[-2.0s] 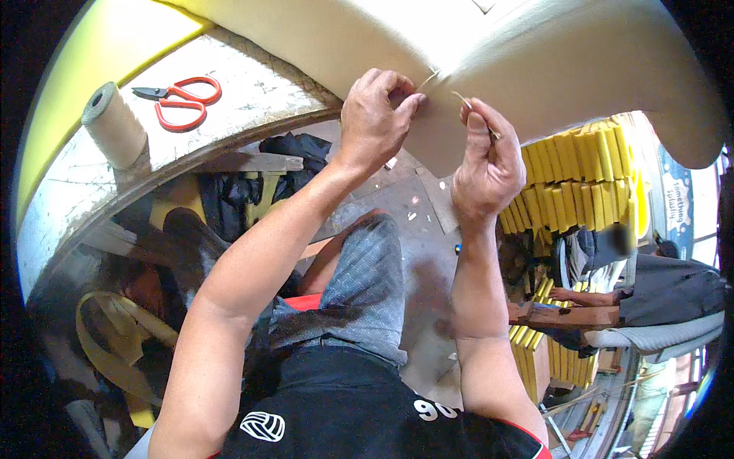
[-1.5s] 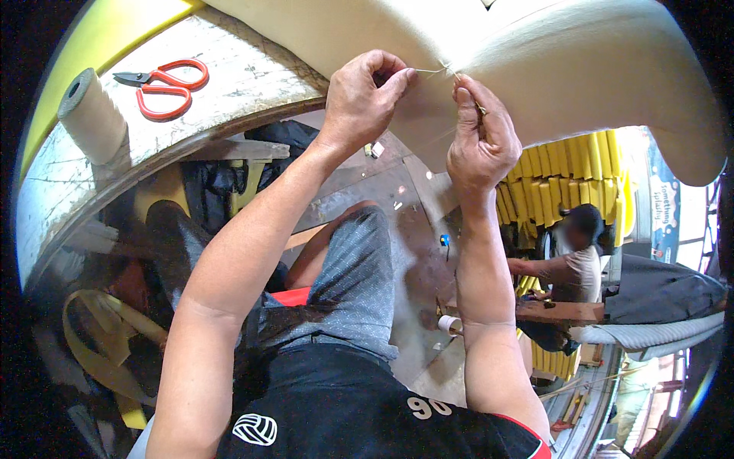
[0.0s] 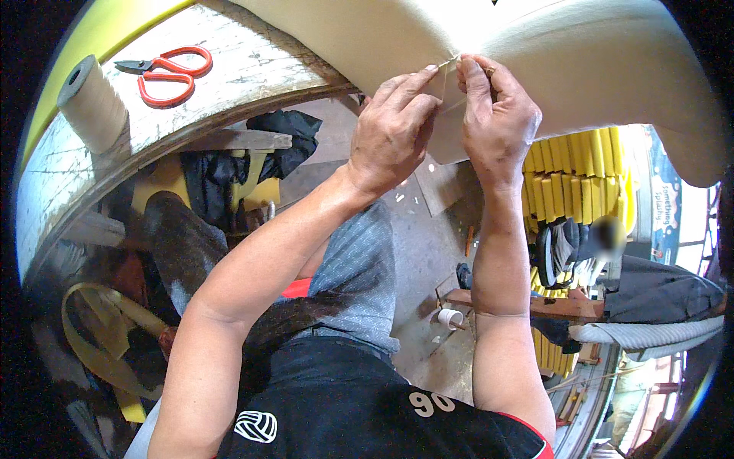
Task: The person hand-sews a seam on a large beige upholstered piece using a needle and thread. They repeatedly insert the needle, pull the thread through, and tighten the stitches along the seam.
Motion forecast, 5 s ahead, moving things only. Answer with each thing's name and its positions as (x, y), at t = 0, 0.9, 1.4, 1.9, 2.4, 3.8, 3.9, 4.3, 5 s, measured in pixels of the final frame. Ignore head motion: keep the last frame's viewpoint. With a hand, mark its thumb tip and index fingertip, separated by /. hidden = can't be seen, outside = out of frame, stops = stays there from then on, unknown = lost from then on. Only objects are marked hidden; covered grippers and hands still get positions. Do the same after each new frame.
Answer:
curved metal needle: (470, 62) (449, 59) (438, 60) hidden hidden (360, 237) (380, 228) (482, 156) (476, 79)
beige sewing thread: (444, 69) (430, 78) (440, 103) (435, 65) (349, 95) (398, 115) (401, 111) (427, 79) (433, 68)
left hand: (429, 114)/(436, 101) (419, 101)/(419, 89) (427, 69)/(417, 64) (274, 186)/(272, 182) (139, 352)/(138, 353) (347, 242)/(351, 235) (364, 232)/(366, 224) (425, 135)/(414, 115) (404, 71)/(398, 70)
right hand: (471, 67)/(467, 59) (469, 48)/(475, 39) (470, 73)/(466, 54) (489, 209)/(478, 158) (442, 185)/(454, 146) (367, 300)/(376, 246) (385, 292)/(392, 247) (483, 173)/(480, 159) (473, 84)/(474, 74)

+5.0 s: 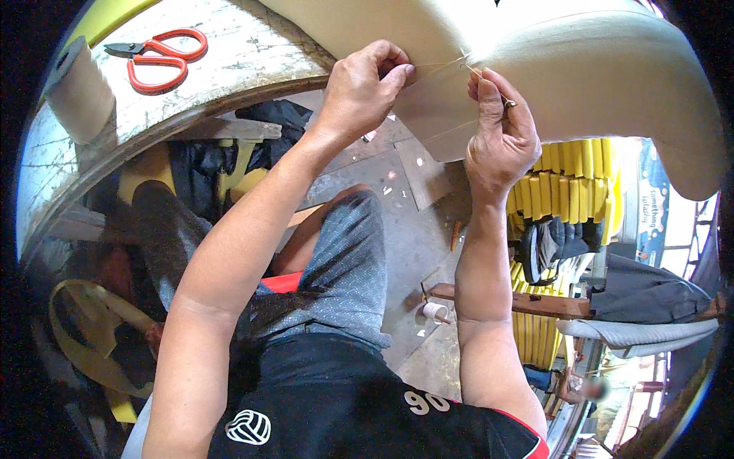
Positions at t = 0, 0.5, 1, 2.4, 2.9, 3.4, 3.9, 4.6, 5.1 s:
curved metal needle: (485, 79) (479, 76) (476, 76) (474, 71) (471, 70) (477, 70) (472, 64) (464, 63) (444, 64)
beige sewing thread: (438, 64) (435, 66) (434, 65) (450, 65) (451, 65) (451, 65) (447, 67) (441, 71) (423, 90)
left hand: (409, 66)/(402, 63) (402, 68)/(398, 69) (400, 68)/(397, 69) (410, 107)/(444, 73) (411, 108)/(445, 71) (408, 111)/(443, 73) (406, 86)/(424, 72) (406, 86)/(425, 75) (397, 87)/(406, 80)
right hand: (482, 84)/(483, 74) (473, 80)/(475, 71) (469, 79)/(472, 70) (470, 79)/(470, 68) (467, 86)/(467, 71) (472, 73)/(473, 67) (469, 70)/(471, 64) (463, 66)/(466, 62) (464, 56)/(462, 56)

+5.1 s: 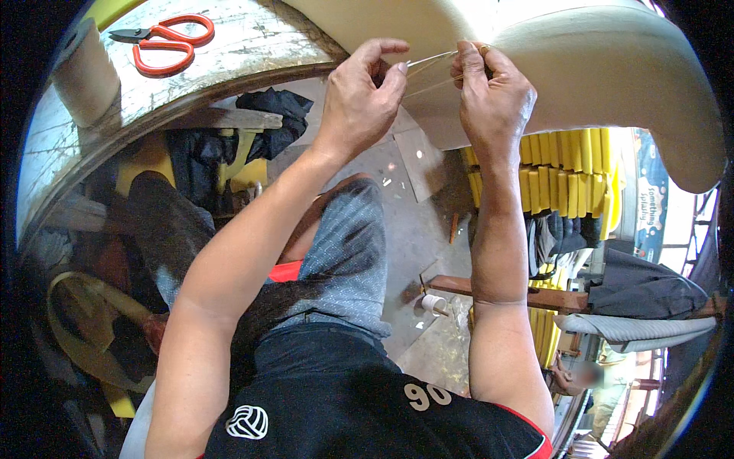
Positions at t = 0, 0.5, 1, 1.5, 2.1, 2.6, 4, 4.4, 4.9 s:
curved metal needle: (447, 54) (462, 47) (453, 48) (446, 49) hidden hidden (350, 213) (443, 150) (480, 79)
beige sewing thread: (427, 78) (424, 69) (442, 65) (449, 60) (435, 58) (351, 78) (421, 89) (429, 72) (447, 53)
left hand: (401, 75)/(410, 69) (407, 115)/(415, 95) (428, 67)/(419, 60) (424, 69)/(418, 61) (227, 212)/(222, 206) (131, 347)/(122, 339) (327, 223)/(342, 210) (414, 150)/(412, 140) (430, 67)/(416, 55)
right hand: (467, 46)/(465, 47) (494, 64)/(495, 52) (486, 74)/(487, 53) (474, 72)/(476, 51) (517, 202)/(507, 152) (458, 161)/(463, 126) (358, 257)/(363, 212) (448, 179)/(455, 165) (486, 95)/(487, 85)

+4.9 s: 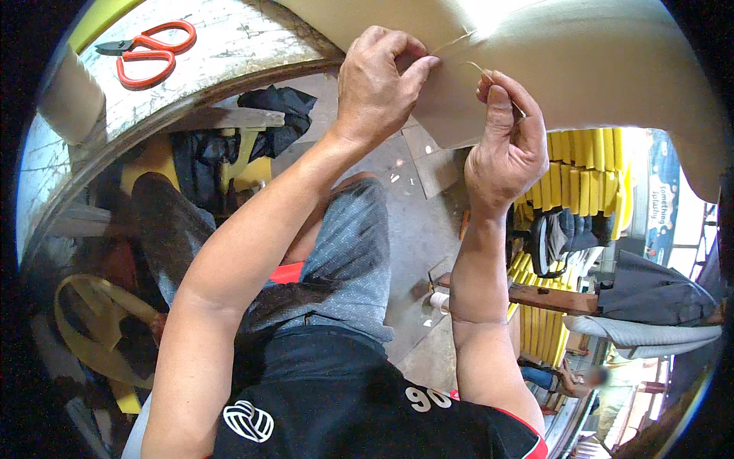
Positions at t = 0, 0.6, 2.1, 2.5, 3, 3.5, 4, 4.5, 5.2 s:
curved metal needle: (484, 72) (464, 54) (460, 49) (462, 43) (467, 43) (454, 45) (450, 41) (437, 45) (427, 46)
beige sewing thread: (448, 44) (441, 46) (447, 60) (446, 63) (446, 63) (430, 57) (435, 54) (436, 65) (431, 60)
left hand: (429, 60)/(414, 47) (418, 45)/(411, 43) (428, 106)/(434, 89) (428, 109)/(434, 92) (427, 108)/(432, 97) (429, 111)/(431, 101) (425, 62)/(416, 56) (422, 55)/(421, 52) (407, 56)/(399, 46)
right hand: (491, 90)/(493, 79) (468, 75)/(467, 57) (462, 56)/(464, 48) (471, 48)/(470, 37) (465, 48)/(471, 41) (457, 39)/(463, 35) (481, 69)/(482, 45) (464, 71)/(466, 39) (454, 74)/(455, 43)

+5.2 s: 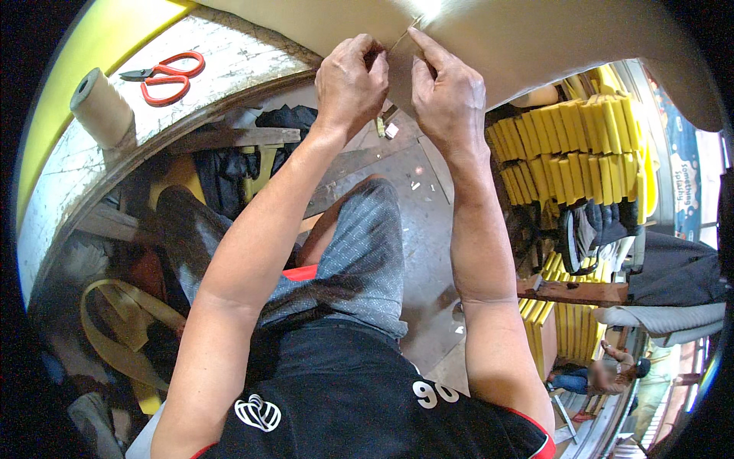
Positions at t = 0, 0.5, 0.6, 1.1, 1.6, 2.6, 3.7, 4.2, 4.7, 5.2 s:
curved metal needle: (397, 44) hidden hidden hidden hidden (407, 134) (419, 44) (412, 44) (419, 44) (412, 45)
beige sewing thread: (400, 54) (392, 45) (384, 47) (352, 78) (372, 66) (369, 60) (414, 42) (411, 45) stops
left hand: (381, 55)/(374, 48) (240, 204)/(238, 198) (196, 247)/(192, 240) (165, 363)/(162, 363) (164, 384)/(157, 381) (375, 133)/(370, 125) (392, 52)/(387, 55) stops
right hand: (418, 61)/(415, 33) (480, 184)/(471, 123) (492, 211)/(479, 138) (410, 108)/(428, 80) (348, 91)/(339, 85) (423, 141)/(428, 127) (433, 67)/(422, 48) (429, 62)/(415, 49) (430, 56)/(427, 45) (421, 48)/(423, 42)

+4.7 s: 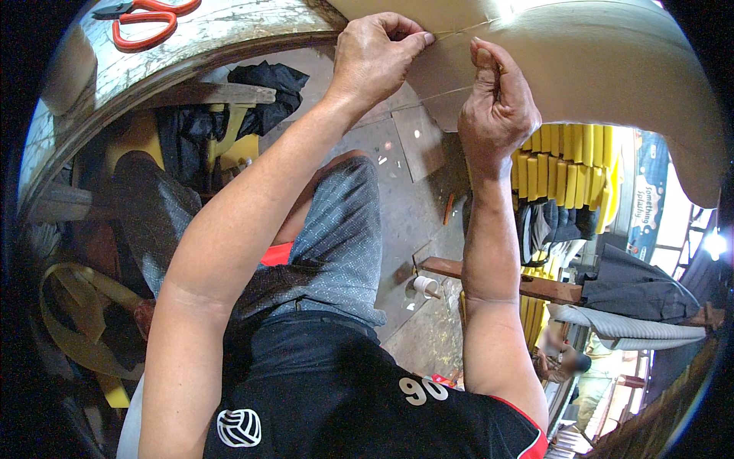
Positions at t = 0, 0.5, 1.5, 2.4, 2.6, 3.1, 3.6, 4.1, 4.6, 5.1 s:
curved metal needle: (471, 40) (465, 39) hidden hidden hidden hidden hidden hidden hidden (387, 189)
beige sewing thread: (453, 33) (451, 36) (451, 40) (431, 34) (408, 40) (343, 59) (305, 78) (300, 116) (394, 67) (420, 66)
left hand: (427, 37)/(417, 38) (430, 39)/(417, 39) (428, 83)/(420, 79) (245, 161)/(251, 143) (158, 253)/(156, 241) (136, 345)/(127, 335) (152, 392)/(146, 387) (151, 387)/(149, 386) (135, 281)/(134, 270) (359, 196)/(364, 187)
right hand: (479, 56)/(481, 44) (475, 46)/(477, 40) (485, 46)/(494, 32) (498, 138)/(483, 106) (504, 197)/(485, 155) (452, 121)/(454, 96) (429, 96)/(435, 74) (343, 74)/(334, 65) (373, 99)/(381, 82) (403, 217)/(401, 192)

